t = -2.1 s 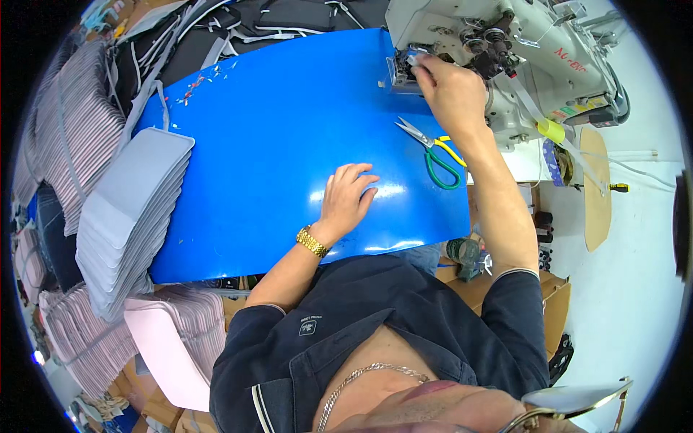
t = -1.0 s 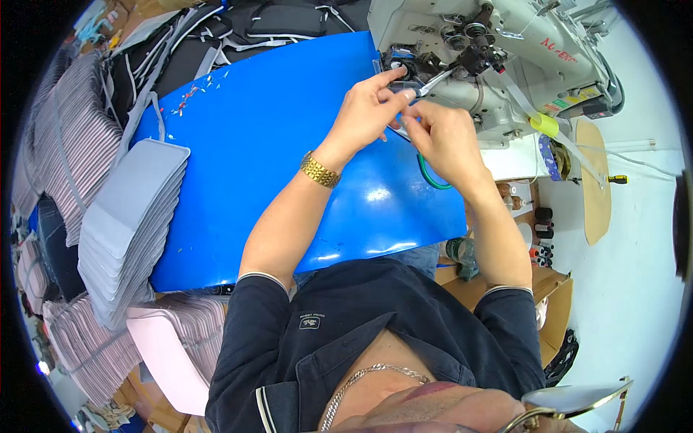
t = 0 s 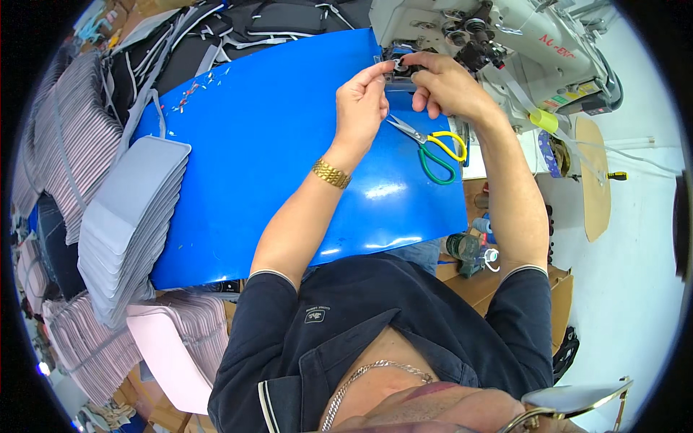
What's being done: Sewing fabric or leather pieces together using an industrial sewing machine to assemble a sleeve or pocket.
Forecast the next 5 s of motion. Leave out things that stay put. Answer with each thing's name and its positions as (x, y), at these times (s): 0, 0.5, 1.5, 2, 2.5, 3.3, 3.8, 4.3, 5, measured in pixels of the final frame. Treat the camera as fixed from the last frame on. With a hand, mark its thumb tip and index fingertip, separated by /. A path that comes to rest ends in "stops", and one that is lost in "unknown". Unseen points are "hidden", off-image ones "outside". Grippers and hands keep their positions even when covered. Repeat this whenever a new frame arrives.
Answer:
scissors with green and yellow handles: (428, 144) (428, 144) (428, 144) (428, 144) (428, 144) (428, 144) (428, 144) (418, 156) (418, 131)
left hand: (383, 80)/(392, 69) (376, 92)/(363, 80) (382, 74)/(387, 96) (382, 73)/(386, 95) (365, 87)/(360, 99) (334, 102)/(321, 91) (311, 134)/(295, 118) (307, 133)/(291, 117) unknown
right hand: (419, 79)/(404, 59) (487, 118)/(481, 88) (603, 100)/(600, 93) unknown

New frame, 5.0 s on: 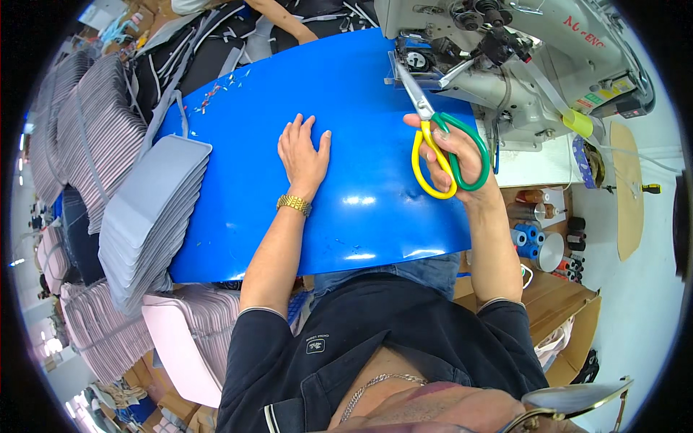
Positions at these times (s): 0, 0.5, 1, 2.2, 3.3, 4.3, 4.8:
scissors with green and yellow handles: (435, 132) (440, 137) (437, 122) (415, 152) stops
metal swing-out binding guide: (457, 73) (457, 73) (457, 73) (457, 73) (431, 64) (428, 65) (430, 59)
right hand: (438, 130)/(406, 121) (440, 138)/(413, 127) (440, 118)/(412, 112) (541, 77)/(537, 65) (516, 132)/(515, 117) (515, 81)/(520, 82) (552, 157)/(567, 135)

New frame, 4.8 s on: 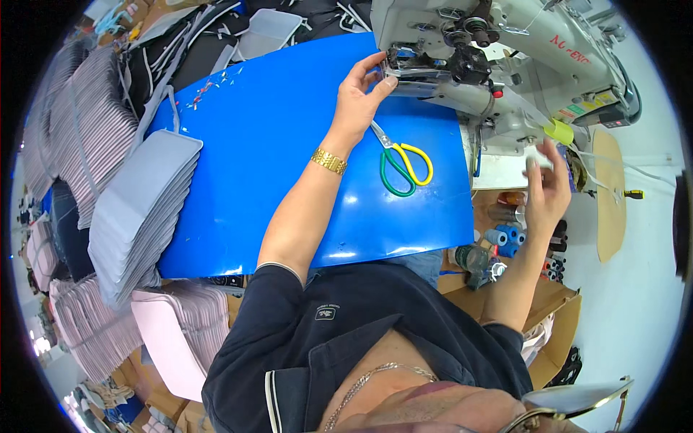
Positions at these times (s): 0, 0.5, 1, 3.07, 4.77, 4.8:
pale pink zipper strip loop: hidden hidden hidden (584, 385) (334, 174) (332, 175)
left hand: (398, 82)/(388, 57) (367, 57)/(361, 43) (407, 184)/(409, 160) (403, 201)/(408, 184) (169, 224)/(166, 222) (183, 221)/(179, 219)
right hand: (532, 163)/(547, 142) (575, 304)/(583, 296) (524, 340)/(521, 347) (644, 348)/(643, 337) (362, 192)/(353, 189) (356, 197)/(346, 194)

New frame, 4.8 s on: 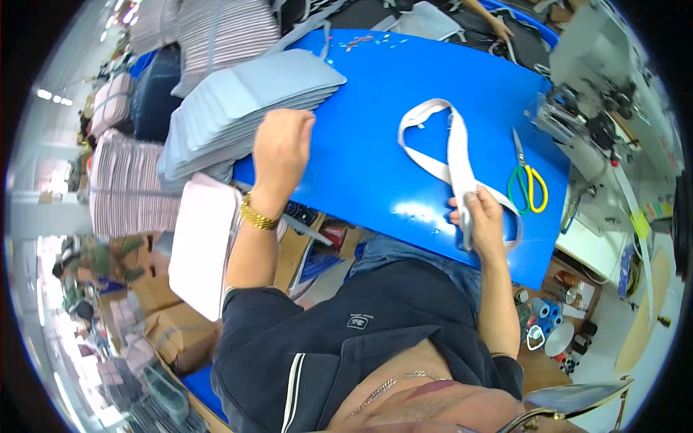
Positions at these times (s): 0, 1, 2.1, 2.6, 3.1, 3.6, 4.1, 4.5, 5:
pale pink zipper strip loop: (458, 166) (463, 169) (483, 204) (481, 201) (480, 196) (498, 104) (514, 164) (521, 211) (505, 176)
grey-blue fabric pocket panel: (254, 92) (268, 81) (413, 209) (411, 207) (417, 204) (461, 176) (507, 152) (497, 139) (497, 114)
left hand: (310, 126)/(308, 122) (263, 102)/(261, 98) (460, 207)/(454, 200) (456, 205)/(454, 200) (453, 192)/(447, 181) (495, 128)/(482, 127) (537, 98)/(534, 95) (537, 80)/(539, 77) (536, 64)/(543, 57)
right hand: (470, 195)/(461, 189) (482, 193)/(471, 188) (454, 224)/(458, 212) (454, 223)/(455, 217) (462, 213)/(465, 218) (516, 202)/(512, 201) (558, 183)/(551, 189) (546, 166)/(535, 169) (547, 136)/(536, 132)

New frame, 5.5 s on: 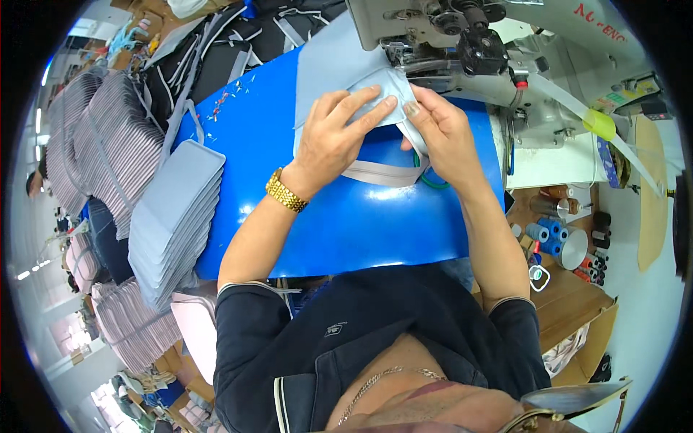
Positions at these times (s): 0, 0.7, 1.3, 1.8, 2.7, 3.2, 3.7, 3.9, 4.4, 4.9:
pale pink zipper strip loop: (390, 170) (390, 153) (396, 154) (395, 157) (407, 142) (414, 157) (412, 105) (413, 101) (396, 140) (401, 115)
grey-blue fabric pocket panel: (344, 81) (302, 95) (313, 119) (347, 92) (354, 101) (357, 128) (366, 130) (351, 121) (317, 82) (291, 123)
left hand: (365, 123)/(397, 103) (365, 94)/(388, 72) (382, 96)/(388, 89) (363, 121)/(371, 100) (380, 123)/(392, 104) (395, 114)/(393, 114) (389, 193)/(410, 167) (363, 179)/(402, 164) (337, 105)/(392, 98) (367, 102)/(397, 73)
right hand: (410, 107)/(395, 92) (398, 99)/(397, 93) (393, 101)/(405, 92) (395, 106)/(411, 84) (410, 105)/(411, 100) (402, 100)/(393, 91) stops

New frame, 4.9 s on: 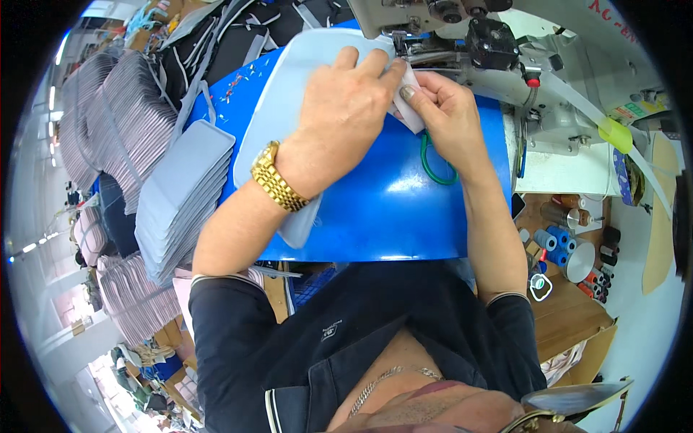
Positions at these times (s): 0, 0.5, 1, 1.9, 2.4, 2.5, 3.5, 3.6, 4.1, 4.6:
pale pink zipper strip loop: (407, 106) (297, 165) (418, 91) (396, 107) (383, 116) (382, 112) (429, 134) (426, 136) (430, 184) (420, 196)
grey-blue fabric pocket panel: (295, 108) (365, 136) (366, 162) (342, 91) (317, 47) (310, 40) (344, 122) (346, 123) (365, 132) (371, 118)
left hand: (371, 90)/(404, 63) (422, 184)/(417, 115) (387, 268)/(421, 255) (360, 162)/(414, 151) (345, 96)/(397, 81) (345, 87)/(395, 72) (406, 192)/(415, 137) (392, 200)/(400, 152) (378, 202)/(412, 186) (379, 190)/(417, 174)
right hand: (408, 90)/(397, 82) (410, 96)/(394, 83) (409, 94)/(392, 85) (410, 89)/(391, 79) (408, 92)/(394, 82) (407, 92)/(393, 82) (431, 153)/(420, 155) (424, 164)/(413, 160) (429, 197)/(415, 174) (431, 189)/(416, 182)

